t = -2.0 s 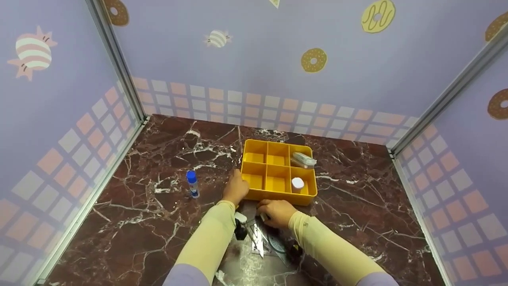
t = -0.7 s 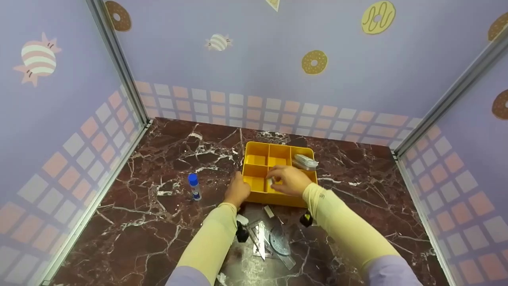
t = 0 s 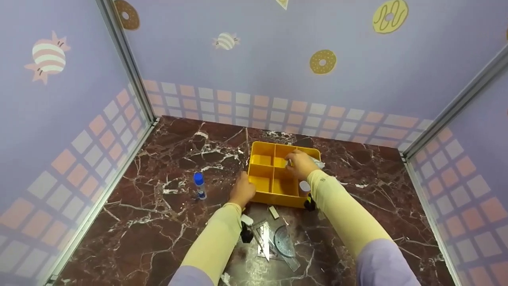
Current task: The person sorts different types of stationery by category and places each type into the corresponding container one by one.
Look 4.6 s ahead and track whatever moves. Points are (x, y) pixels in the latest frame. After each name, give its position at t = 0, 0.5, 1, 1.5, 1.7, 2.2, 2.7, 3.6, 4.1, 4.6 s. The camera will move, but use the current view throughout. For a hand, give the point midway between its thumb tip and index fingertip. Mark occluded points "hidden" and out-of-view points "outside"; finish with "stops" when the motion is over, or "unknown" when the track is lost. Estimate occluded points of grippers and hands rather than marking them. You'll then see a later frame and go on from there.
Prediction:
small eraser with dark-edged sleeve: (274, 212) (274, 212) (274, 212) (274, 212) (274, 212) (274, 212) hidden hidden (267, 205) (277, 173)
right hand: (283, 160) (284, 159) (284, 158) (279, 160) (272, 170) (267, 210) (269, 213) (267, 209) (263, 201) (273, 171)

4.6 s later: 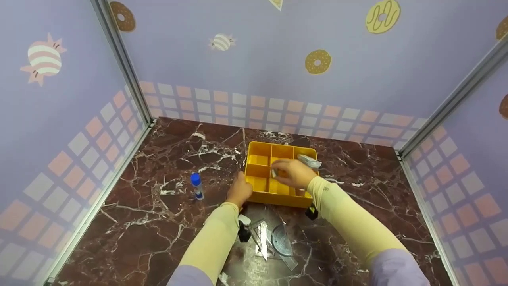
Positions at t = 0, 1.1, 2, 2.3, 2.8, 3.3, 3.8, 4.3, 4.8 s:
small eraser with dark-edged sleeve: (274, 172) (288, 158) (286, 162) stops
white eraser: (245, 219) (245, 219) (245, 219) (245, 219) hidden hidden hidden (281, 168) (284, 162)
right hand: (270, 170) (282, 156) (262, 164) (250, 204) (241, 220) (241, 217) (256, 199) (274, 166) (277, 159)

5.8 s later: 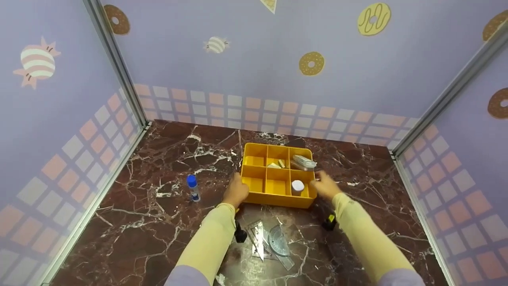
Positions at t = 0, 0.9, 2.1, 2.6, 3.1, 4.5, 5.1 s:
glue stick with blue cap: (194, 188) (194, 188) (195, 181) (205, 165) (226, 146) (250, 156) (252, 156)
left hand: (240, 178) (238, 169) (194, 174) (203, 157) (223, 137) (251, 150) (254, 150)

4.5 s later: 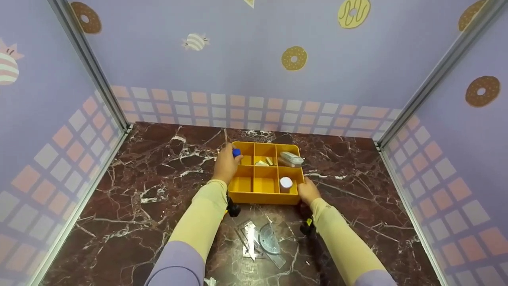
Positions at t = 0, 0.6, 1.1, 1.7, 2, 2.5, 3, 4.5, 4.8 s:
light blue pencil: (205, 222) (205, 222) (205, 222) (205, 222) (205, 222) (205, 222) (203, 218) (223, 183) (224, 186)
left hand: (237, 149) (240, 149) (227, 149) (204, 204) (197, 219) (191, 223) (193, 224) (219, 183) (223, 183)

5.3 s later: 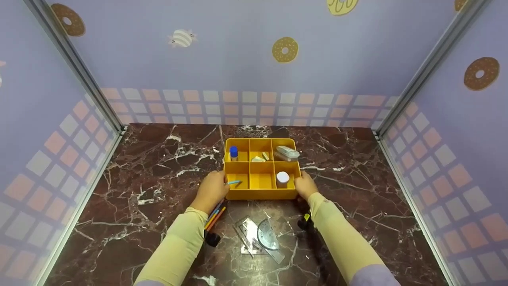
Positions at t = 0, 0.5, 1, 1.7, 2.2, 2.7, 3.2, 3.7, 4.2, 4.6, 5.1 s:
orange pencil: (203, 221) (203, 221) (203, 221) (203, 221) (203, 221) (201, 215) (203, 182) (221, 178) (230, 177) (235, 179) (236, 180)
left hand: (223, 182) (228, 177) (222, 168) (194, 213) (193, 222) (192, 219) (197, 187) (215, 180) (225, 177) stops

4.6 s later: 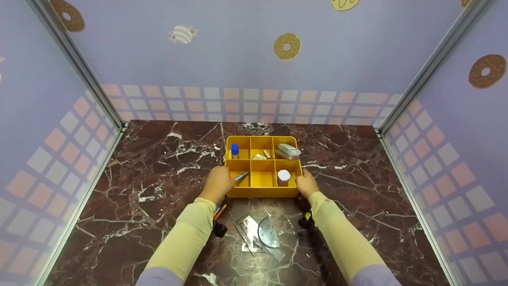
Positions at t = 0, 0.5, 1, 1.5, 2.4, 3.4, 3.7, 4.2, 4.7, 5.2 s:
periwinkle blue pencil: (208, 219) (208, 219) (208, 219) (208, 219) (210, 218) (202, 184) (219, 179) (228, 182) (233, 180) (235, 178)
left hand: (228, 175) (229, 174) (217, 166) (198, 204) (199, 222) (195, 190) (214, 181) (225, 181) (227, 180) (229, 179)

